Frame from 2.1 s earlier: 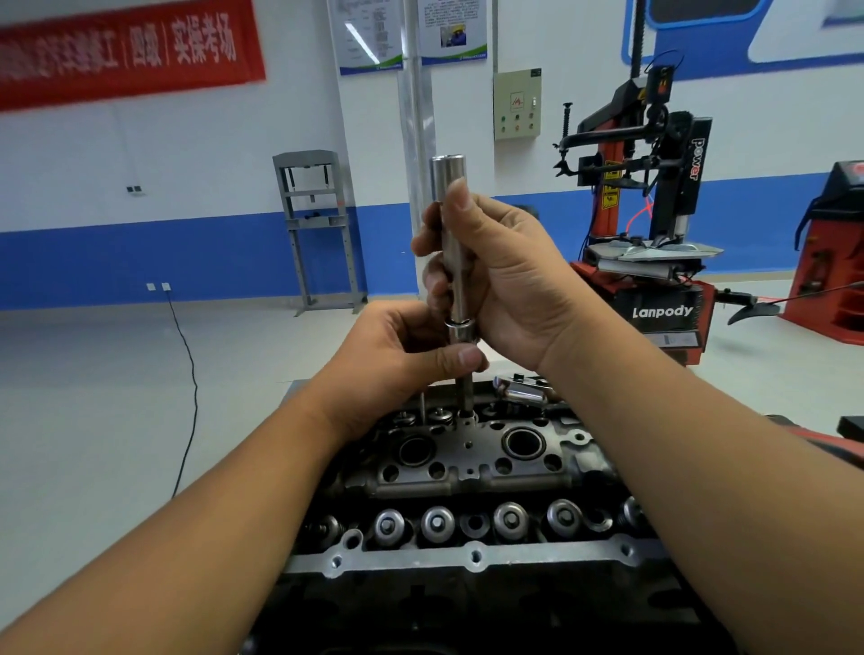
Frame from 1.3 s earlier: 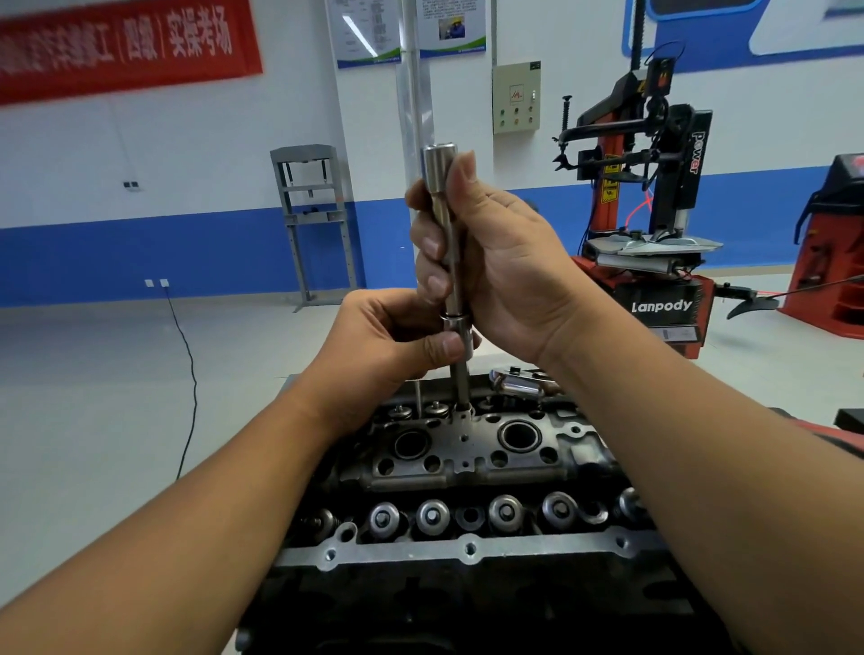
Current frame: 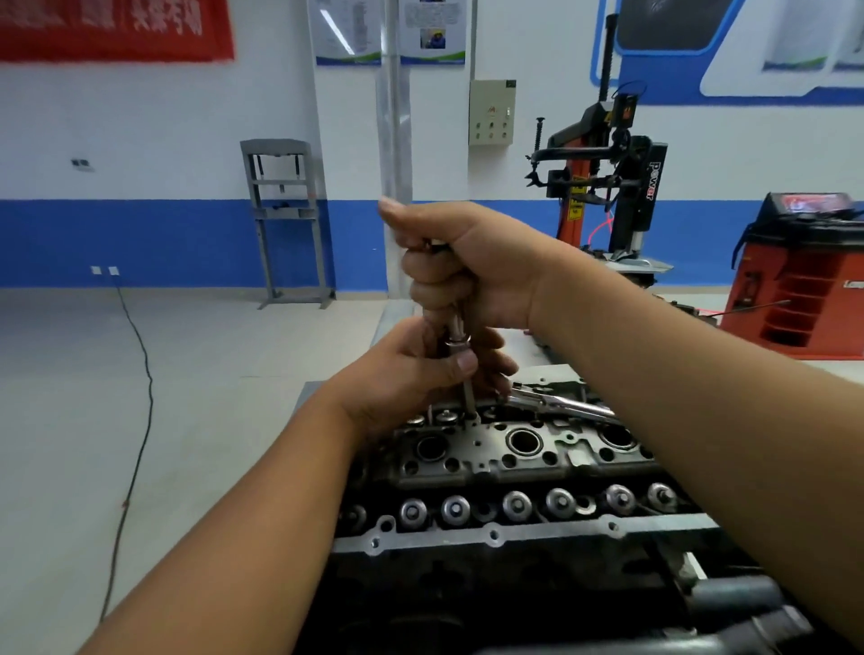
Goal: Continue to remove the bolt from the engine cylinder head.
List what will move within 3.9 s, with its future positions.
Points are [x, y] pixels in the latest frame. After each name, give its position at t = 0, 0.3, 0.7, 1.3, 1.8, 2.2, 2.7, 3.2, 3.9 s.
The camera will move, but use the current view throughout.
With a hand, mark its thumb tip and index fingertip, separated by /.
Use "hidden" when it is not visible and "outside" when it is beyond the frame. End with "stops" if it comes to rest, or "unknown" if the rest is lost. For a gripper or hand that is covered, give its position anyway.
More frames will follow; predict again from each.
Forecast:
chrome socket extension bar with bit: [455, 328] [472, 298] [464, 316] [460, 305] [464, 303] [484, 302] [481, 302] [472, 302] [468, 303]
left hand: [475, 360]/[490, 348] [481, 375]/[493, 358] [471, 365]/[490, 348] [463, 362]/[474, 338] [474, 366]/[484, 345] [479, 346]/[495, 329] [492, 365]/[480, 323] [475, 369]/[486, 339] [472, 354]/[485, 336]
right hand: [384, 205]/[441, 238] [401, 208]/[442, 242] [403, 208]/[441, 241] [427, 175]/[435, 224] [469, 174]/[428, 223] [508, 193]/[470, 221] [476, 197]/[463, 225] [472, 214]/[467, 237] [452, 246]/[463, 260]

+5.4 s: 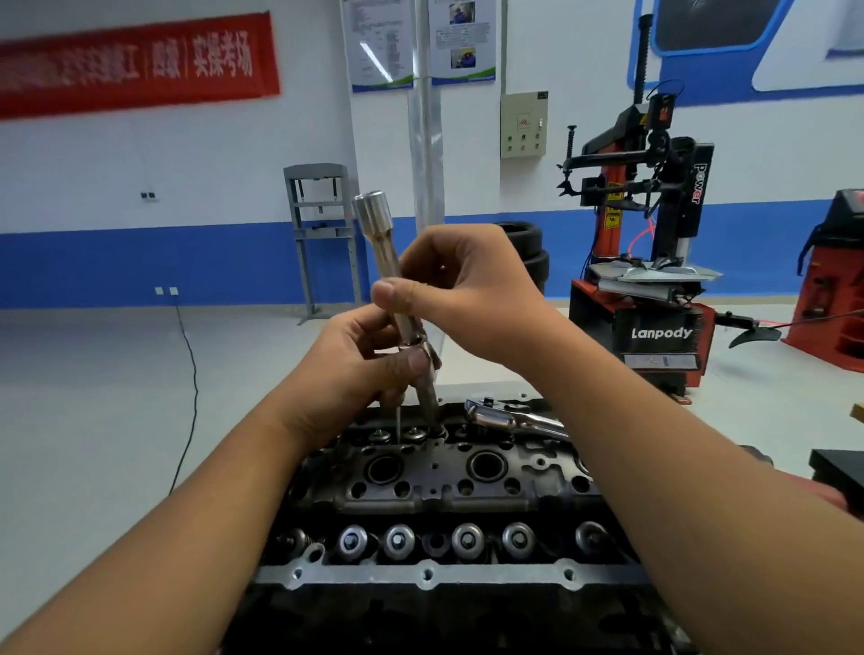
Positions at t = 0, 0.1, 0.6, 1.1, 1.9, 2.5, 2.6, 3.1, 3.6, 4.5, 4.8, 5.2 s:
chrome socket extension bar with bit: [404, 313] [408, 313] [415, 312] [426, 310] [430, 309] [423, 309] [421, 310] [418, 311] [419, 311] [424, 310] stops
left hand: [431, 351]/[427, 338] [415, 322]/[439, 336] [414, 314]/[439, 319] [421, 329]/[450, 328] [444, 362]/[452, 343] [433, 347]/[448, 336] [437, 363]/[431, 339] [440, 375]/[431, 338] [429, 354]/[436, 338] [434, 361]/[442, 339] [443, 383]/[440, 347] [444, 419]/[443, 385]
right hand: [379, 292]/[403, 290] [390, 282]/[407, 290] [393, 271]/[414, 283] [397, 269]/[417, 280] [403, 257]/[431, 267] [409, 255]/[409, 269] [398, 277]/[418, 277] [402, 277]/[423, 275] [403, 268]/[413, 269] [407, 256]/[410, 265] [398, 280]/[409, 274] [396, 285]/[397, 274]

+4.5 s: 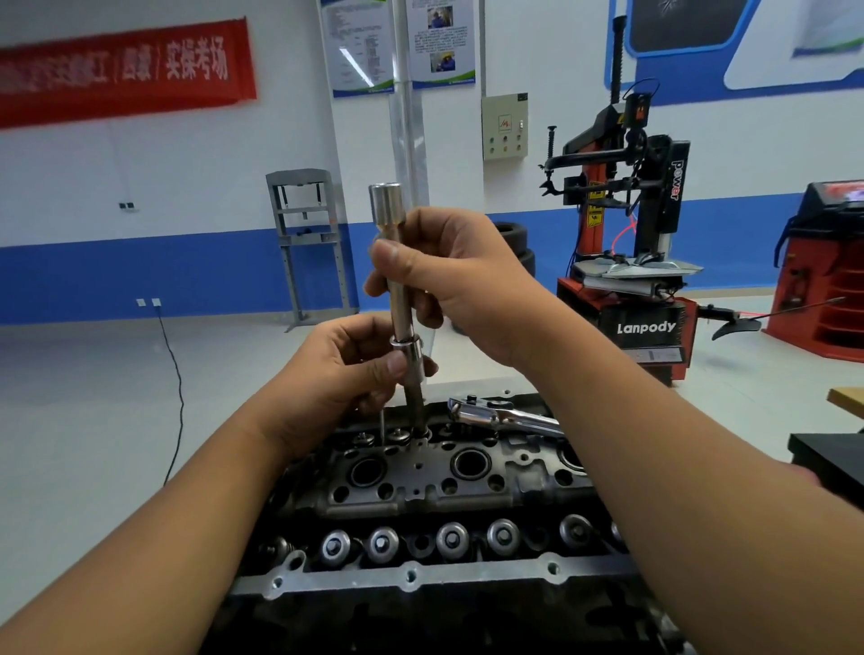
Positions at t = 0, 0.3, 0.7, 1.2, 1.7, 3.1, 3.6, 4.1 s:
left hand: [411, 359]/[421, 337] [422, 381]/[420, 346] [426, 418]/[424, 384] [431, 411]/[430, 376] [422, 401]/[437, 369] [415, 346]/[427, 349] [414, 356]/[431, 353] [429, 375]/[425, 344]
right hand: [381, 254]/[384, 263] [373, 279]/[384, 273] [371, 283]/[372, 273] [373, 278]/[384, 271] [377, 273]/[386, 269] [378, 252]/[387, 270] [376, 263]/[385, 271] [370, 270]/[379, 270]

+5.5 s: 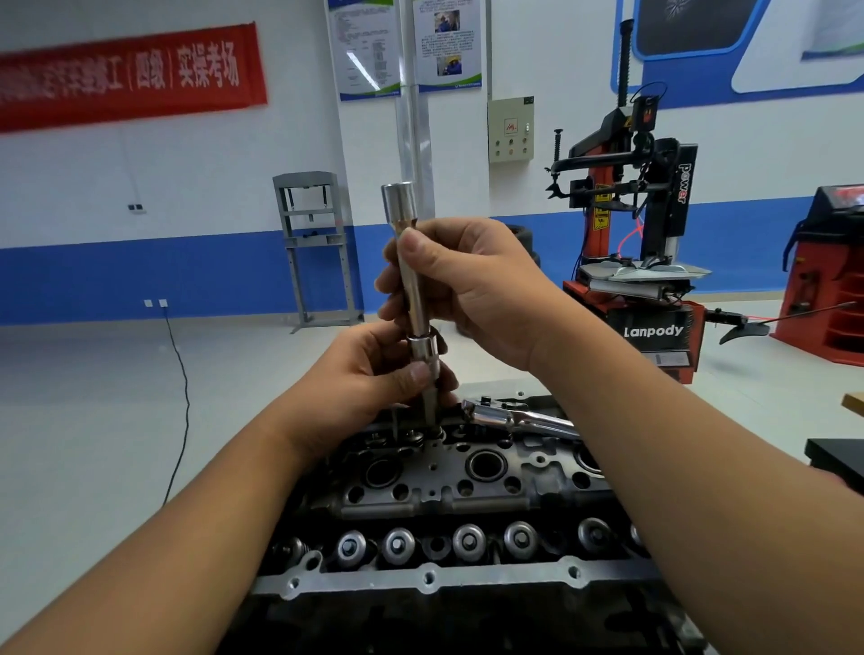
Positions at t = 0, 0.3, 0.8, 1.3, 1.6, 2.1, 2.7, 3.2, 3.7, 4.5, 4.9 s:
left hand: [439, 367]/[440, 350] [442, 387]/[450, 361] [443, 404]/[441, 369] [443, 409]/[434, 371] [441, 399]/[441, 355] [441, 404]/[432, 362] [444, 407]/[433, 366] [439, 401]/[445, 367] [443, 409]/[437, 370] [446, 407]/[430, 372] [443, 405]/[439, 371]
right hand: [402, 246]/[392, 263] [393, 263]/[409, 262] [397, 263]/[409, 266] [391, 275]/[400, 271] [393, 274]/[404, 268] [389, 276]/[397, 271] [390, 276]/[400, 273] [390, 279]/[398, 276] [390, 280]/[398, 277] [388, 287]/[400, 287] [392, 286]/[402, 285]

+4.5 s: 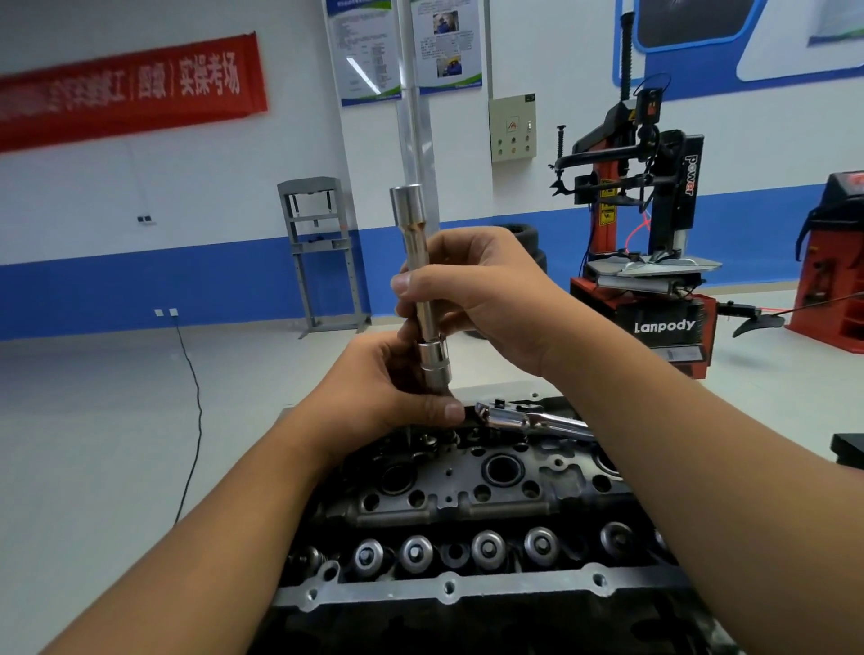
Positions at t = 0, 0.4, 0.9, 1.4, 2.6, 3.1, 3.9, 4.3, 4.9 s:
chrome socket extension bar with bit: [425, 311] [430, 308] [428, 309] [432, 308] [425, 308] [452, 269] [463, 289] [462, 292] [422, 320]
left hand: [460, 410]/[442, 375] [457, 408]/[452, 374] [461, 405]/[452, 362] [461, 403]/[456, 354] [413, 306]/[438, 343] [425, 400]/[449, 387] [442, 441]/[472, 429] [440, 440]/[467, 426] [449, 433]/[462, 416]
right hand: [398, 291]/[410, 290] [402, 289]/[412, 288] [400, 290]/[410, 288] [402, 290]/[408, 288] [400, 257]/[404, 288] [433, 204]/[428, 240] [445, 211]/[441, 254] [444, 212]/[440, 255] [393, 254]/[393, 288]

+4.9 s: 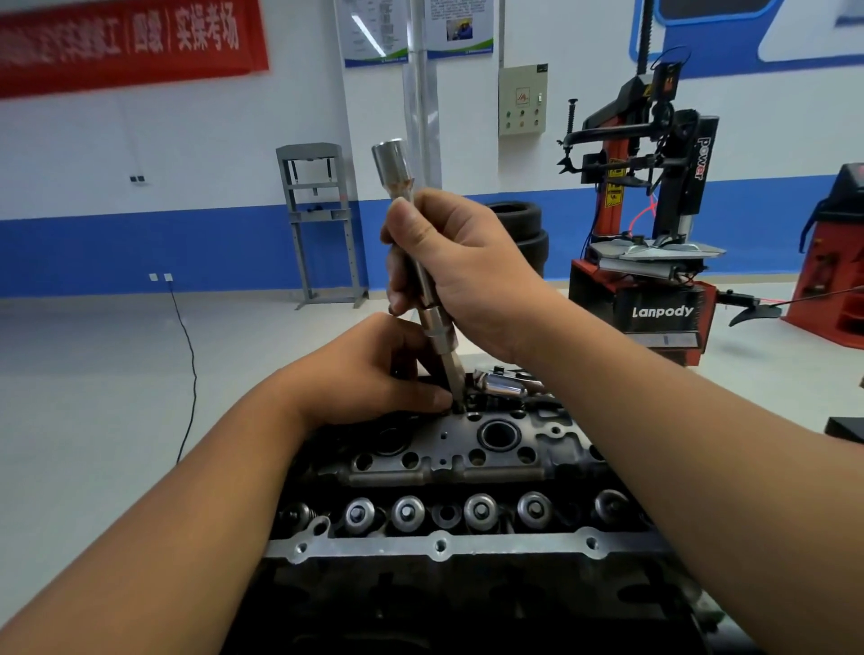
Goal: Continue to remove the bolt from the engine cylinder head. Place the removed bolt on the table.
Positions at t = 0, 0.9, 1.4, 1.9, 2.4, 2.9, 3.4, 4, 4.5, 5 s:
chrome socket extension bar with bit: [424, 280] [421, 271] [425, 270] [443, 266] [427, 221] outside hidden hidden hidden hidden
long dark cylinder head bolt: hidden [451, 407] hidden hidden hidden [522, 236] outside hidden hidden hidden
left hand: [446, 399]/[460, 382] [448, 399]/[452, 375] [449, 395]/[453, 379] [467, 382]/[455, 389] [452, 341]/[449, 360] [582, 116]/[610, 113] outside unknown
right hand: [396, 207]/[395, 244] [391, 210]/[393, 234] [404, 190]/[395, 231] [434, 173]/[422, 221] [386, 203]/[401, 233] outside unknown

